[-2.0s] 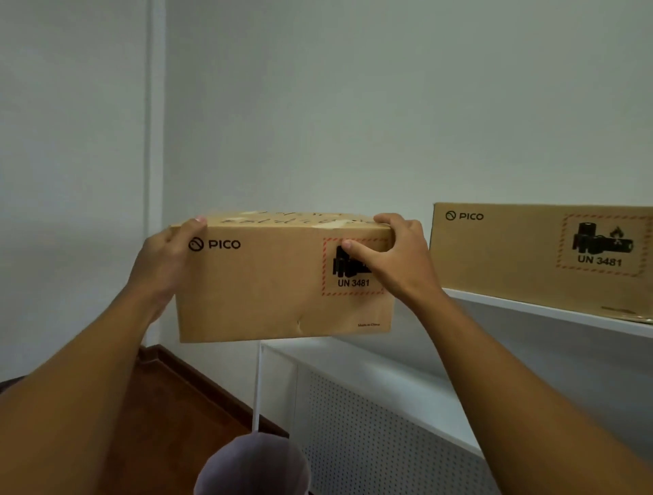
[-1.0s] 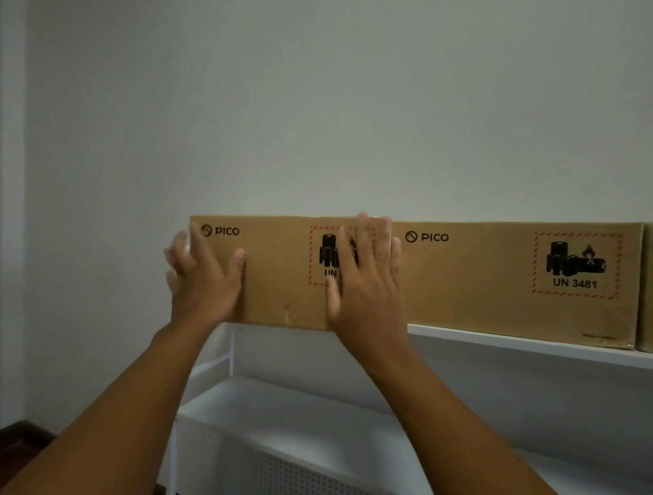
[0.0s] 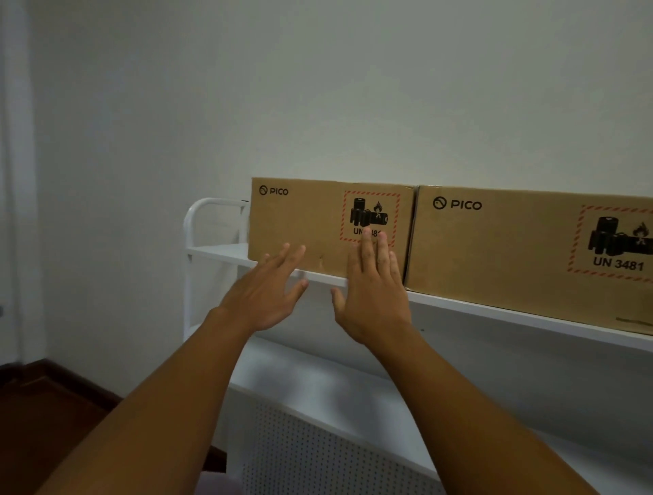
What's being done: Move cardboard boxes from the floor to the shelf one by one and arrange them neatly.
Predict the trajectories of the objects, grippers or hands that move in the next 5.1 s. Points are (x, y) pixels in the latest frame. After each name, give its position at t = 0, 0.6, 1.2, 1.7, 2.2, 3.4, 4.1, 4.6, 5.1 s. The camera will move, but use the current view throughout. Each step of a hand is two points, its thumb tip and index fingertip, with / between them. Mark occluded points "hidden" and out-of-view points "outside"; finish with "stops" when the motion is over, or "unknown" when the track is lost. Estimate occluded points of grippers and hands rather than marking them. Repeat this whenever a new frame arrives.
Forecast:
cardboard box marked 38/57: hidden hidden hidden hidden hidden (430, 465) (325, 372) (262, 344) (249, 341)
left hand: (309, 279)/(302, 243) outside unknown
right hand: (333, 284)/(360, 235) outside unknown

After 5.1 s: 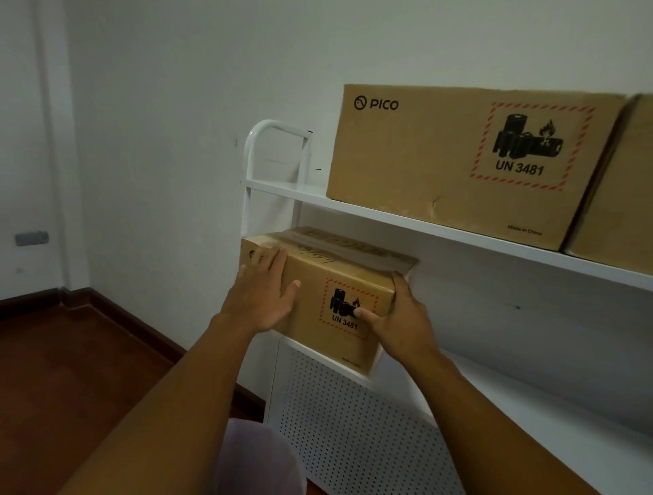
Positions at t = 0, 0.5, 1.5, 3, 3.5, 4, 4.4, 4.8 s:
cardboard box marked 42/57: outside outside outside (380, 466) (532, 435) (483, 373) (446, 350) (438, 346)
left hand: (299, 277)/(285, 249) outside/(115, 476) unknown
right hand: (352, 309)/(384, 275) (282, 443)/(288, 409) outside outside outside outside (603, 388)/(616, 356) (587, 382)/(604, 351)

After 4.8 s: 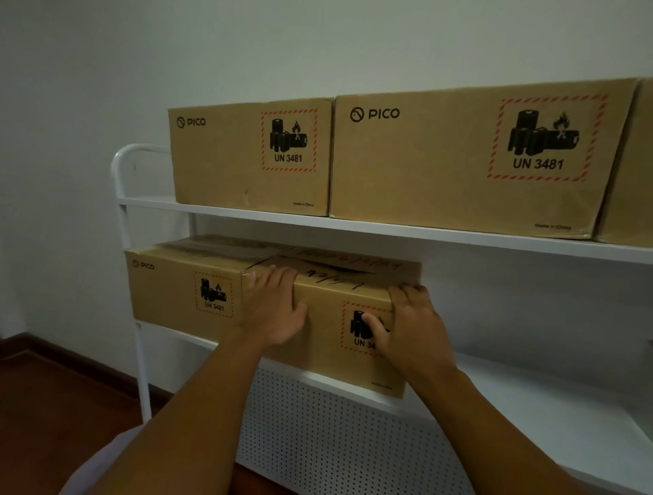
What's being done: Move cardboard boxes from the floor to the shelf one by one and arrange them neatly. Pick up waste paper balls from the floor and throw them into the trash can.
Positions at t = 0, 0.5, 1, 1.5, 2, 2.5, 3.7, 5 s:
cardboard box marked 42/57: (326, 318) (326, 314) (333, 306) stops
gray trash can with pink liner: (100, 464) (100, 464) (100, 464) outside outside outside stops
left hand: (309, 297)/(297, 263) (254, 360)/(245, 327) (136, 478)/(132, 463) outside outside outside outside outside
right hand: (364, 311)/(386, 288) (376, 330)/(383, 312) (252, 410)/(253, 395) outside outside outside outside outside

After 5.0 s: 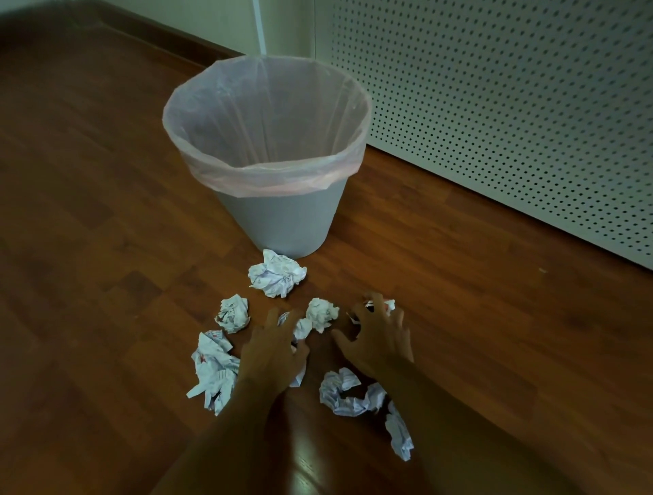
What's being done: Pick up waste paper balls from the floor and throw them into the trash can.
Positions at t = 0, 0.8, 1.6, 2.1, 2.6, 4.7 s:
large white paper wad: (294, 340) (284, 337) (344, 191) (254, 68) (260, 171) hidden
long crumpled white paper: (214, 369) (214, 369) hidden hidden hidden (220, 388)
small white paper ball: (321, 313) (343, 320) (460, 124) (332, 53) (261, 35) hidden
crumpled white paper wad: hidden hidden (447, 229) (380, 181) (323, 139) hidden
oblong white paper wad: (399, 432) (399, 432) hidden hidden hidden (418, 400)
left hand: (305, 341)/(300, 312) (294, 332)/(284, 305) (376, 173)/(350, 140) (272, 48)/(238, 13) (244, 93)/(227, 76) (278, 356)/(247, 300)
right hand: (333, 332)/(352, 313) (330, 330)/(343, 314) (404, 165)/(420, 169) (319, 114)/(340, 122) (263, 68)/(289, 65) (408, 385)/(402, 358)

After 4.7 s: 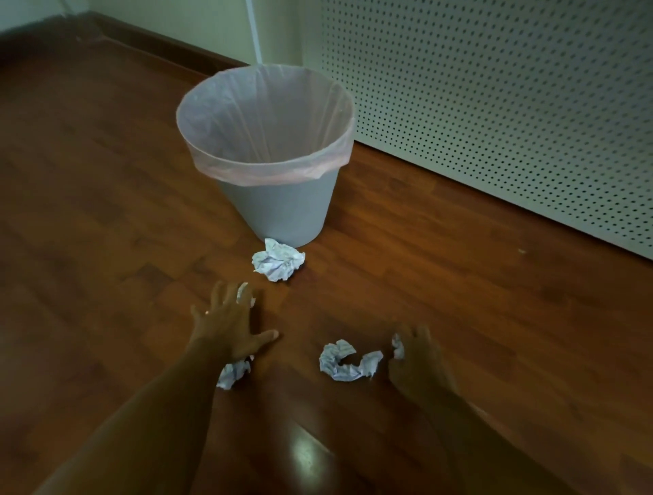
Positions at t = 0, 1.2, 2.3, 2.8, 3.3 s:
round white paper ball: (278, 260) (272, 261) (364, 223) (397, 74) (305, 88)
small white paper ball: (244, 296) (252, 301) (299, 248) (298, 78) (259, 89)
long crumpled white paper: (231, 362) (227, 313) (264, 243) (237, 70) (214, 83)
curved twisted white paper: (348, 363) hidden (365, 257) (396, 125) (320, 123)
left hand: (281, 329)/(252, 282) (265, 317)/(256, 297) (311, 255)/(303, 238) (306, 84)/(294, 63) (269, 90)/(256, 87)
right hand: (397, 350)/(392, 328) (268, 281)/(277, 249) (358, 238)/(365, 231) (390, 83)/(400, 83) (301, 92)/(315, 97)

